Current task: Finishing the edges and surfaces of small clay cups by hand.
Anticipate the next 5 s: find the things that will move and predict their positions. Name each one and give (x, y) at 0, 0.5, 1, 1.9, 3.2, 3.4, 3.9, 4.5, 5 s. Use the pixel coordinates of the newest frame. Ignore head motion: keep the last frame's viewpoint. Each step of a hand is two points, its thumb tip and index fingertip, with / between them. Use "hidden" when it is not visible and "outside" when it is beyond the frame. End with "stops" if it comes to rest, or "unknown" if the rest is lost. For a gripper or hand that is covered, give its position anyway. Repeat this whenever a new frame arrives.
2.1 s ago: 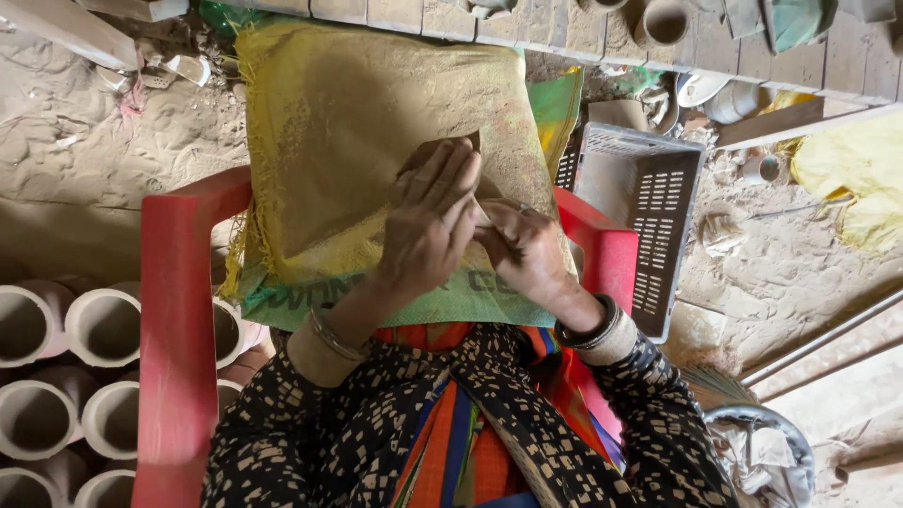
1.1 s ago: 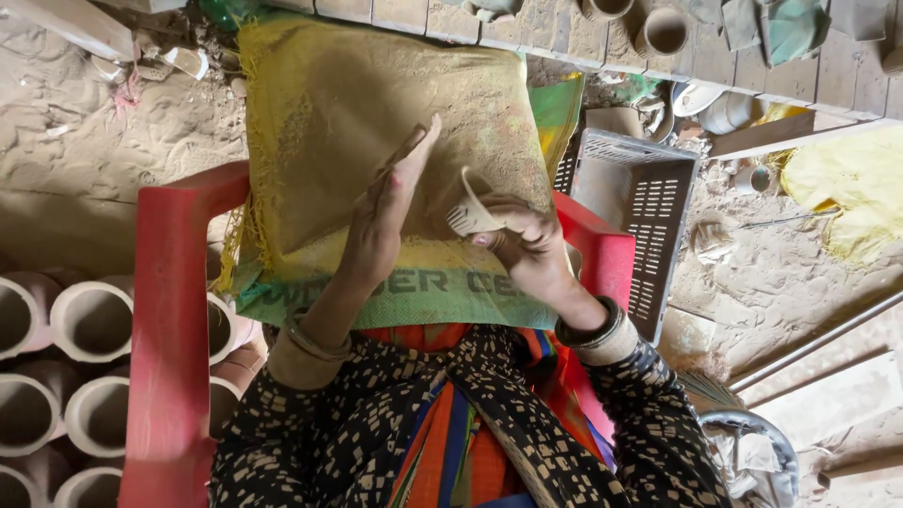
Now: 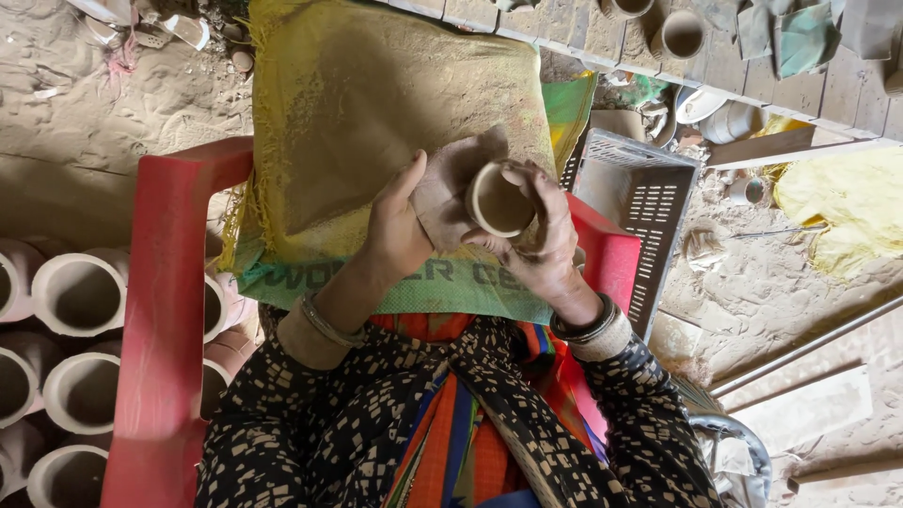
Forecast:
small clay cup: (502, 199) (507, 204) (525, 192) (608, 205) outside outside outside stops
piece of sandpaper: (451, 183) (459, 184) (437, 170) (405, 122) (452, 94) (440, 105) (376, 14) (361, 84) (388, 58)
left hand: (420, 152)/(480, 151) (430, 149)/(484, 148) (400, 146)/(438, 139) (398, 124)/(405, 73) (444, 76)/(459, 77) (449, 90)/(464, 96) outside (347, 64)/(360, 65) (376, 37)/(390, 33)
right hand: (469, 242)/(542, 175) (464, 254)/(551, 143) (475, 226)/(552, 146) (632, 171)/(557, 178) outside outside outside outside outside

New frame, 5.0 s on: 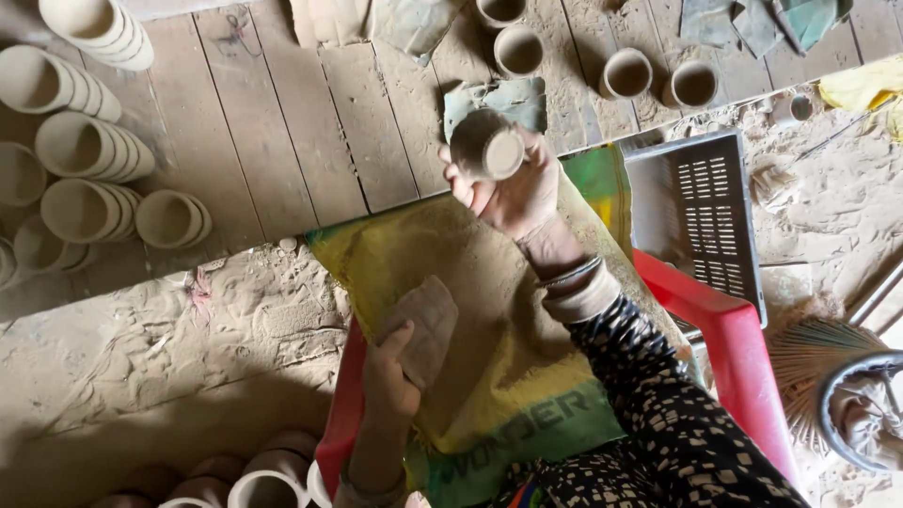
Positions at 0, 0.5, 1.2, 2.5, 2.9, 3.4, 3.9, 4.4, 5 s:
small clay cup: (487, 145) (525, 267) (429, 383) (528, 371) (534, 382) (564, 351) (570, 351) (579, 342) (583, 333)
piece of sandpaper: (422, 329) (425, 355) (405, 403) (474, 381) (505, 395) (548, 391) (498, 382) (545, 369) (551, 353)
left hand: (406, 326)/(411, 300) (403, 355)/(408, 326) (370, 378)/(392, 331) (470, 408)/(459, 354) (552, 406)/(524, 357) (557, 388)/(535, 330) (488, 413)/(487, 328) (583, 397)/(571, 353) (591, 378)/(580, 344)
right hand: (521, 121)/(463, 122) (573, 244)/(496, 227) (429, 414)/(423, 357) (548, 408)/(537, 381) (537, 393)/(538, 399) (555, 374)/(559, 377) (602, 389)/(588, 360) (595, 370)/(590, 365) (597, 352)/(594, 354)

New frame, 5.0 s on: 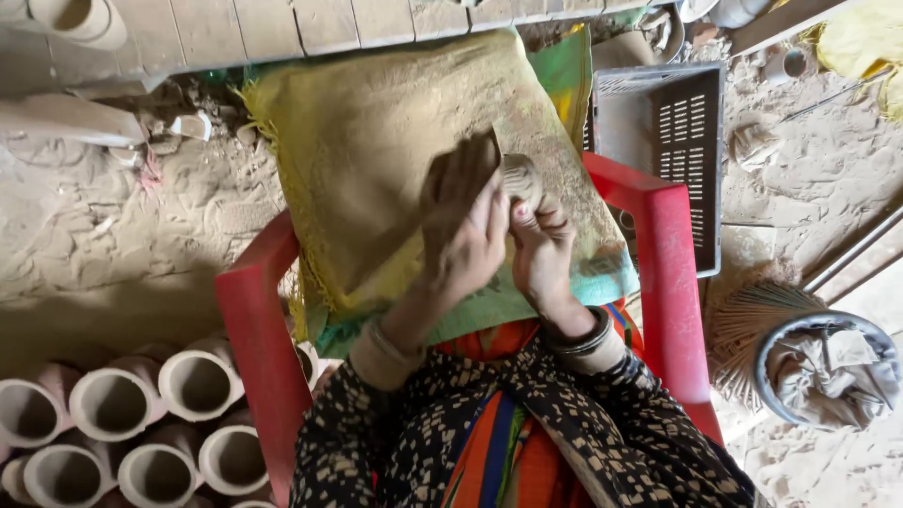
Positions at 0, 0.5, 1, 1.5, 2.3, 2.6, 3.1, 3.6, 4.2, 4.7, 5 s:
small clay cup: (516, 183) (496, 194) (517, 182) (521, 183) (499, 193) (500, 191) (480, 211) (488, 214) (494, 219) (501, 217) (505, 215)
piece of sandpaper: (473, 167) (437, 165) (467, 203) (472, 193) (436, 174) (452, 194) (446, 177) (453, 195) (455, 185) (483, 204) (481, 205)
left hand: (510, 201)/(504, 159) (426, 172)/(443, 128) (506, 240)/(499, 184) (511, 221)/(503, 174) (437, 206)/(440, 167) (450, 225)/(466, 200) (450, 197)/(443, 135) (449, 232)/(459, 178) (497, 222)/(484, 174) (525, 243)/(524, 195) (512, 219)/(502, 174)
right hand: (527, 201)/(524, 202) (522, 212)/(517, 202) (542, 203)/(531, 185) (533, 206)/(527, 205) (542, 202)/(525, 185) (531, 207)/(514, 177) (495, 242)/(490, 238) (493, 252)/(489, 229) (496, 239)/(491, 227) (506, 230)/(508, 214) (504, 231)/(504, 205)

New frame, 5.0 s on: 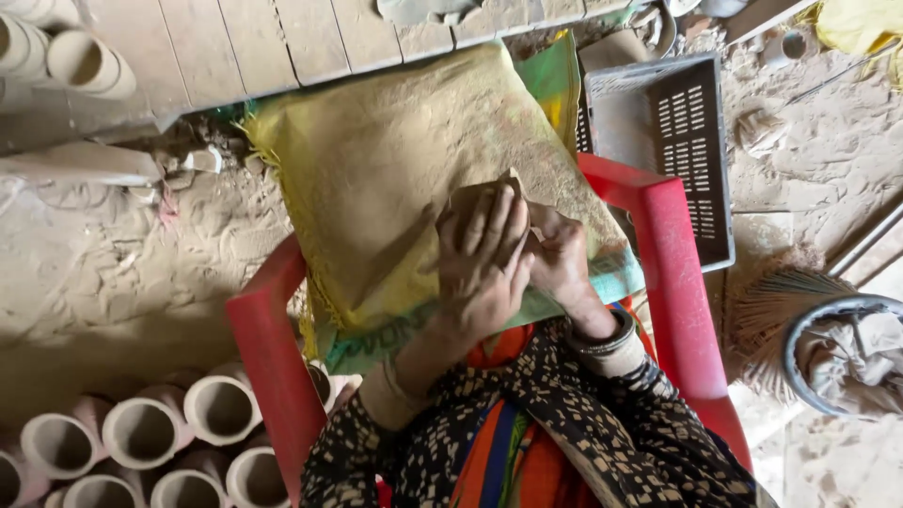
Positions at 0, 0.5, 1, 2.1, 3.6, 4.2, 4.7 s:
small clay cup: (509, 217) (515, 215) (549, 219) (535, 225) (536, 217) (547, 212) (535, 214)
piece of sandpaper: (483, 209) (434, 194) (501, 239) (462, 179) (445, 195) (485, 224) (496, 200)
left hand: (514, 221)/(502, 177) (413, 211)/(442, 136) (533, 282)/(535, 220) (454, 195)/(468, 119) (420, 203)/(434, 133) (456, 243)/(478, 178) (548, 235)/(540, 171)
right hand: (511, 232)/(509, 207) (530, 248)/(528, 226) (590, 180)/(564, 188) (573, 181)/(548, 191) (554, 163)/(542, 188) (603, 171)/(573, 184) (574, 170)/(533, 182)

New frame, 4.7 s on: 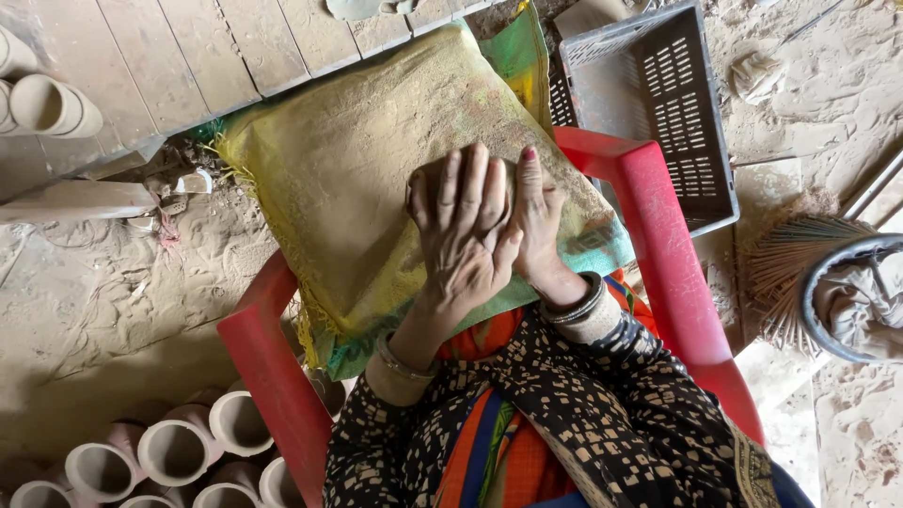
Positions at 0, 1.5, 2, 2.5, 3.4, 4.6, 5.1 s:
small clay cup: (505, 205) (454, 215) (456, 225) (477, 215) (495, 198) (471, 214) (473, 201)
piece of sandpaper: (459, 198) (409, 207) (460, 175) (449, 184) (431, 217) (425, 199) (437, 209)
left hand: (515, 226)/(499, 163) (353, 205)/(411, 144) (394, 164)/(461, 136) (394, 173)/(458, 135) (408, 257)/(430, 169) (431, 208)/(421, 137) (440, 202)/(417, 147)
right hand: (539, 156)/(500, 172) (454, 264)/(449, 233) (474, 248)/(471, 213) (463, 247)/(482, 190) (503, 241)/(502, 203) (478, 250)/(471, 244) (481, 235)/(482, 235)

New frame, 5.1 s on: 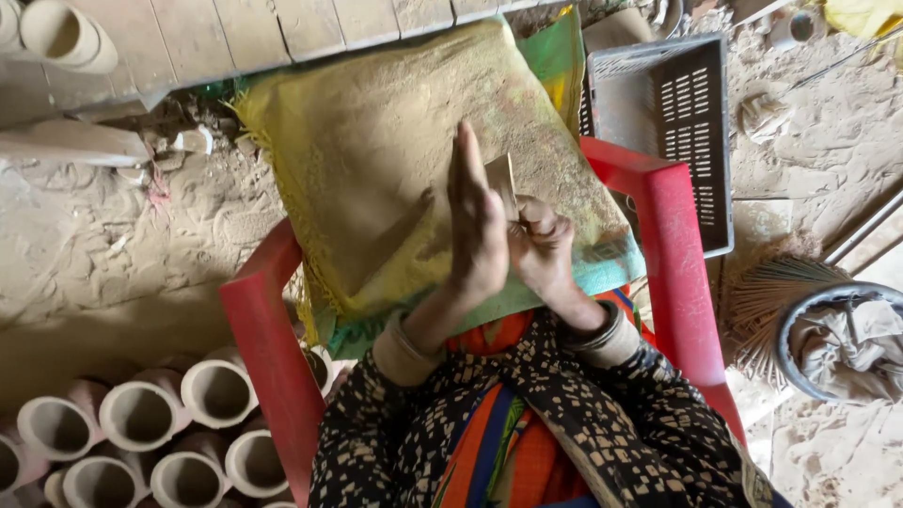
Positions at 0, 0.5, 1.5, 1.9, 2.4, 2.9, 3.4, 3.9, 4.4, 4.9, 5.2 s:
small clay cup: (499, 190) (489, 212) hidden hidden hidden (517, 181) (529, 185) (540, 188) (553, 192) (569, 147) (570, 158)
piece of sandpaper: (473, 190) (455, 219) (485, 216) (538, 154) (525, 153) (514, 152) (515, 150) (515, 147) (515, 145) (451, 168) (462, 172)
left hand: (480, 183)/(460, 125) (419, 184)/(466, 138) (511, 195)/(498, 144) (555, 153)/(562, 114) (612, 188)/(623, 133) (515, 104)/(529, 80) (536, 127)/(517, 100) (605, 197)/(611, 160) (511, 101)/(525, 82) (430, 120)/(445, 94) (448, 125)/(462, 97)
right hand: (502, 226)/(504, 226) (522, 223)/(505, 191) (502, 196)/(493, 186) (539, 170)/(539, 160) (539, 171)/(533, 156) (534, 166)/(528, 143) (552, 179)/(531, 174) (526, 170)/(512, 181) (571, 158)/(534, 151) (611, 101)/(539, 118) (602, 110)/(543, 126)

